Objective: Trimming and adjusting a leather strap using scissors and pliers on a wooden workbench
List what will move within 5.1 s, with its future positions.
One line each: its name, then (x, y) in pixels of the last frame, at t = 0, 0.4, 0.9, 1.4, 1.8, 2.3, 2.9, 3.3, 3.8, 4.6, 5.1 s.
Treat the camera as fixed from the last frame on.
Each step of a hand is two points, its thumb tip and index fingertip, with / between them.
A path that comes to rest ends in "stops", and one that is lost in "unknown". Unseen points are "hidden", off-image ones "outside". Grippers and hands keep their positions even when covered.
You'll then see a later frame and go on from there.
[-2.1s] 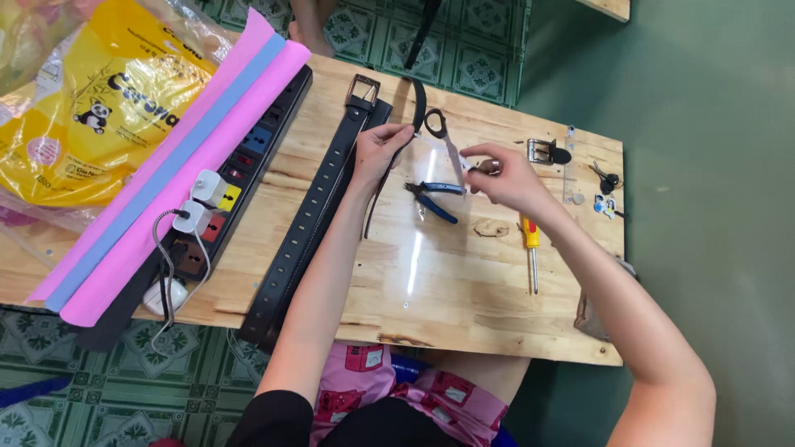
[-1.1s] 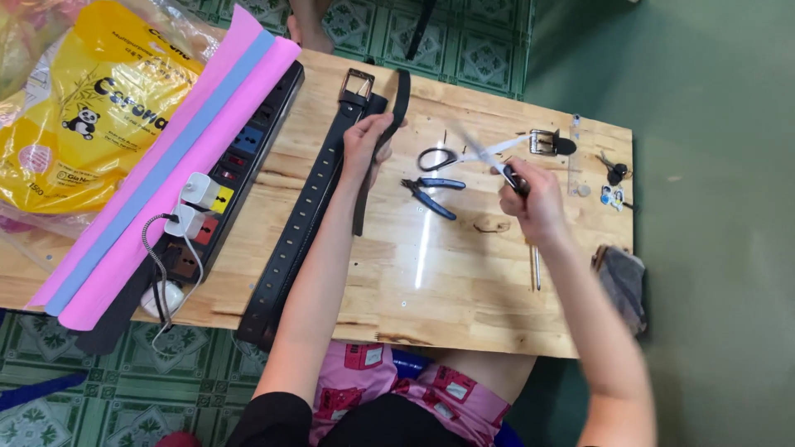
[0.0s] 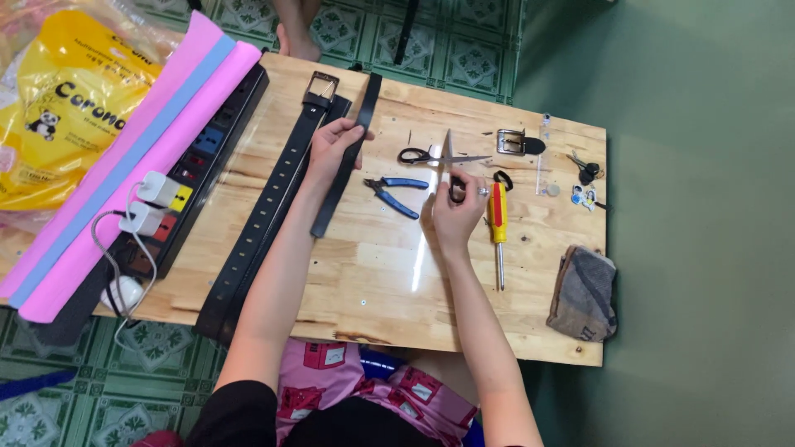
blue-handled cutting pliers: (393, 192) (393, 192) (393, 192) (393, 192) (393, 192) (392, 195) (423, 187) (427, 187) (425, 187) (435, 186) (428, 187)
narrow black leather strap: (350, 151) (349, 151) (360, 154) (362, 155) (388, 172) (354, 167) (385, 165) (394, 166) stops
left hand: (363, 128)/(363, 129) (358, 127)/(357, 131) (366, 138)/(367, 142) (354, 125)/(366, 146) (398, 170)/(396, 169) (358, 149)/(363, 147) (391, 164)/(395, 156) (396, 167)/(403, 166) stops
right hand: (444, 183)/(450, 173) (440, 187)/(449, 173) (436, 189)/(447, 175) (435, 189)/(440, 179) (434, 188)/(434, 184) (384, 212)/(400, 196) (413, 197)/(426, 168) (410, 188)/(428, 169) (410, 187)/(426, 169) (419, 186)/(438, 169) (412, 184)/(429, 168)

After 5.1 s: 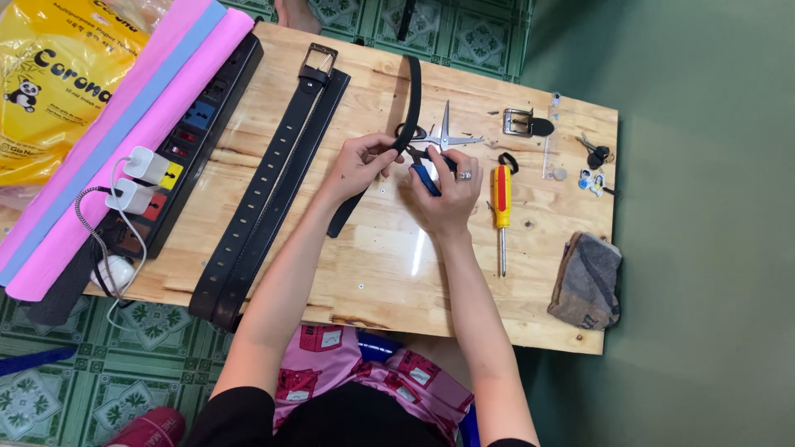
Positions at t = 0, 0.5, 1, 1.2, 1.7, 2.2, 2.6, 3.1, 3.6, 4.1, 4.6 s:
narrow black leather strap: (396, 149) (395, 151) (393, 151) (395, 151) (394, 149) (376, 145) (375, 151) (378, 148) (357, 146) (367, 149) (364, 146)
left hand: (396, 152)/(404, 147) (395, 156)/(403, 151) (393, 153)/(402, 148) (395, 154)/(403, 148) (394, 152)/(402, 147) (383, 140)/(387, 132) (386, 143)/(385, 139) (386, 145)/(388, 141) (362, 138)/(356, 117) (385, 146)/(381, 116) (376, 146)/(337, 89)

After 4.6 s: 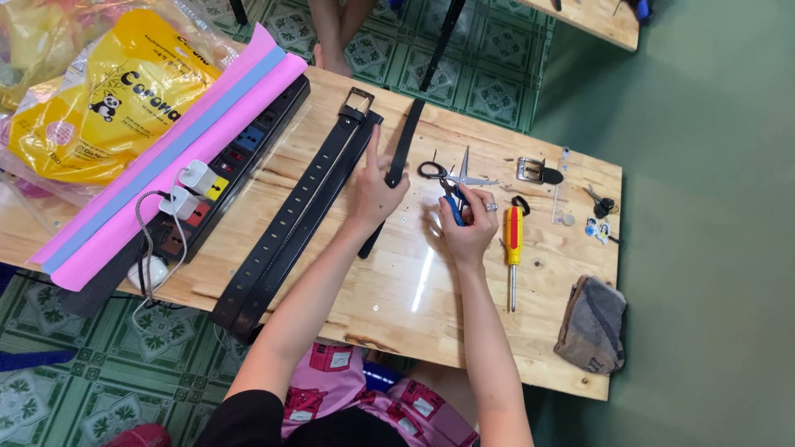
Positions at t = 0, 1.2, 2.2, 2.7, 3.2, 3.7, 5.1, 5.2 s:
narrow black leather strap: (394, 178) (422, 178) stops
left hand: (404, 179)/(376, 127) (421, 183)/(423, 173) stops

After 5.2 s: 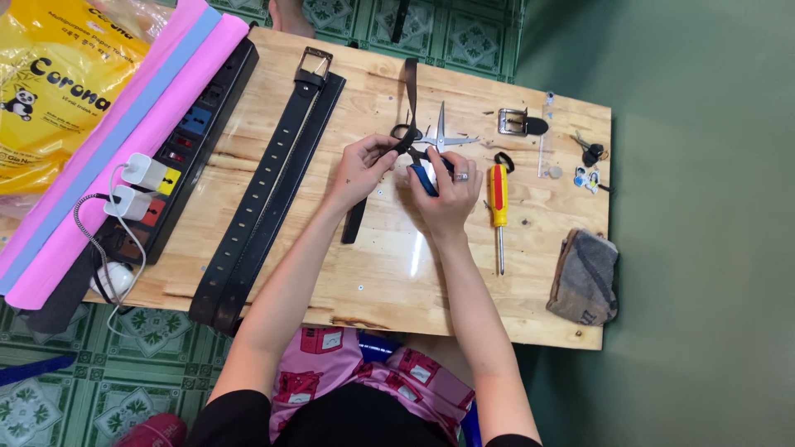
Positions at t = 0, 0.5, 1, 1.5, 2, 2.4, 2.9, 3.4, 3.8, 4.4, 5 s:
narrow black leather strap: (396, 149) (396, 149) (375, 150) (374, 152) (365, 148) (369, 148) (364, 148) (372, 147) (375, 147) (372, 147) (380, 150)
left hand: (396, 152)/(399, 139) (396, 153)/(399, 139) (392, 148)/(399, 140) (392, 152)/(395, 148) (379, 153)/(386, 142) (389, 149)/(389, 136) (384, 147)/(385, 142) (381, 143)/(375, 112) (382, 142)/(383, 130) (373, 132)/(381, 126) (386, 149)/(389, 136)

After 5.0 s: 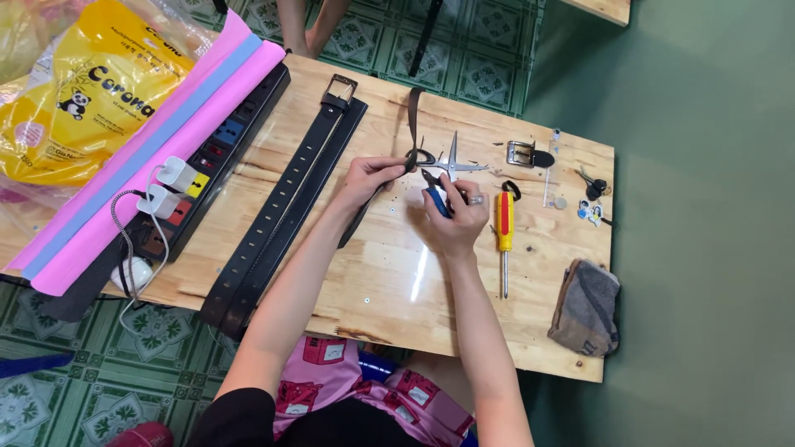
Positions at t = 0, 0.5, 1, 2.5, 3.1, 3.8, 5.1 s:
left hand: (402, 169)/(405, 158) (409, 177)/(411, 162) (404, 171)/(407, 162) (404, 169)/(409, 160) (404, 170)/(407, 158) (411, 181)/(414, 167) (409, 194)/(417, 180)
right hand: (425, 189)/(444, 177) (418, 191)/(434, 178) (427, 188)/(445, 175) (424, 187)/(443, 176) (420, 188)/(434, 177) (424, 192)/(430, 182) (414, 201)/(432, 187)

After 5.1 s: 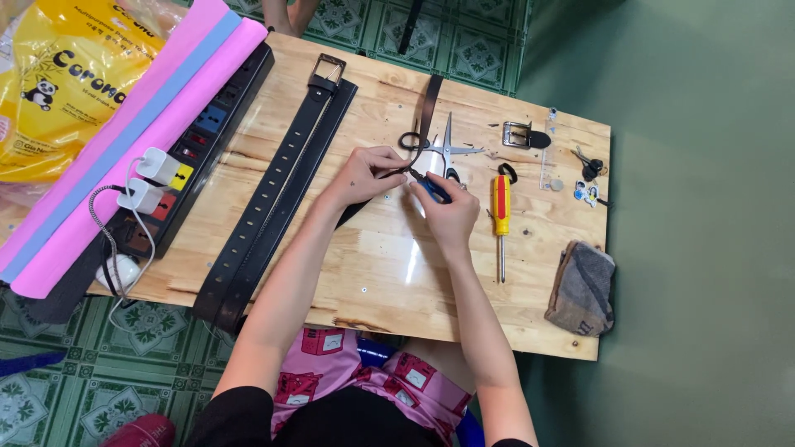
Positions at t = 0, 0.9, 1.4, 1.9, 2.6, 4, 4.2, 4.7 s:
black-handled scissors: (446, 150) (446, 150) (446, 150) (446, 150) (446, 150) (469, 152) (476, 158) (470, 161)
blue-handled cutting pliers: (432, 187) (426, 187) (429, 190) (430, 183) (414, 193) stops
narrow black leather strap: (400, 169) (399, 168) (400, 171) (385, 150) (362, 150) stops
left hand: (405, 179)/(413, 165) (403, 179)/(411, 164) (406, 182)/(413, 163) (395, 149)/(397, 135) (375, 131)/(384, 128) (367, 129)/(378, 122) (369, 128)/(378, 120) (376, 132)/(382, 124)
right hand: (410, 186)/(428, 172) (412, 188)/(427, 173) (413, 184)/(421, 176) (419, 178)/(431, 165) (402, 200)/(409, 179) (468, 181)/(470, 153) (474, 181)/(478, 152) (471, 167)/(474, 153)

